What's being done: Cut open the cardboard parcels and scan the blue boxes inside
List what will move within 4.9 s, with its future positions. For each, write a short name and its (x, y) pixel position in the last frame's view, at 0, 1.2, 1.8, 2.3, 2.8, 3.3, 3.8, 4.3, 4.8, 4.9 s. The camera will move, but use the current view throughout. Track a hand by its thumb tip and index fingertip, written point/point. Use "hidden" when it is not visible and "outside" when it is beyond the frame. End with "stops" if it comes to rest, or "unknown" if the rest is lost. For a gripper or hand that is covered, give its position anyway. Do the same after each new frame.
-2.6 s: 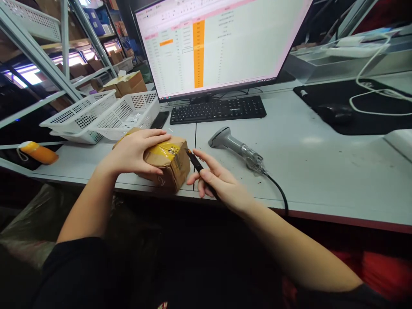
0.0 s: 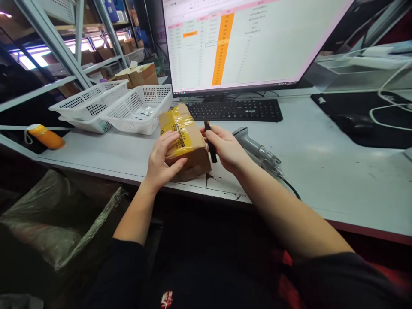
cardboard parcel with yellow tape: (184, 143) (198, 136) (201, 141) (204, 145) (195, 145) (198, 149) (187, 152) (187, 151) (191, 162) (198, 159)
black utility knife: (210, 142) (250, 146) (235, 162) (259, 154) (239, 111) (245, 141) (210, 124) (220, 122) (204, 116) (211, 116)
left hand: (187, 159)/(180, 137) (199, 151)/(202, 151) (189, 146)/(190, 148) (198, 152)/(202, 154) (175, 162)/(179, 148) (186, 170)/(185, 143) (187, 175)/(186, 157) (191, 166)/(183, 148) (181, 162)/(190, 157) (189, 197)/(191, 154)
right hand: (202, 128)/(195, 130) (243, 148)/(232, 140) (225, 163)/(210, 157) (246, 151)/(233, 142) (233, 118)/(226, 114) (237, 132)/(231, 133) (200, 121)/(201, 125) (214, 122)/(213, 125) (206, 114)/(200, 115) (215, 119)/(208, 120)

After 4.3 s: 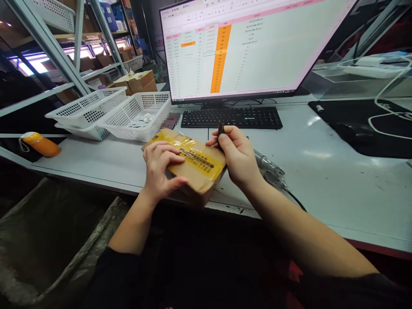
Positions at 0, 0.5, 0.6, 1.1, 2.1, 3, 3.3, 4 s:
cardboard parcel with yellow tape: (187, 165) (191, 176) (198, 172) (205, 177) (202, 173) (206, 181) (206, 176) (199, 178)
black utility knife: (221, 137) (204, 129) (211, 128) (236, 146) (261, 166) (292, 132) (298, 155) (330, 173)
left hand: (191, 182)/(182, 161) (180, 178)/(189, 171) (189, 216)/(191, 169) (199, 211)/(199, 182) (191, 214)/(196, 191) (191, 213)/(196, 193) (189, 197)/(194, 183) (192, 157)/(203, 151)
right hand: (214, 135)/(213, 137) (206, 125)/(199, 125) (215, 130)/(208, 130) (242, 149)/(227, 140) (209, 183)/(206, 186) (292, 128)/(289, 140) (285, 148)/(293, 150) (216, 175)/(205, 169)

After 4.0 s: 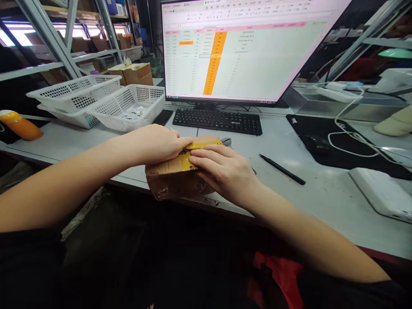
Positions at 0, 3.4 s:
gray barcode scanner: (227, 142) (242, 149)
right hand: (197, 168)/(188, 162) (228, 149)/(227, 142)

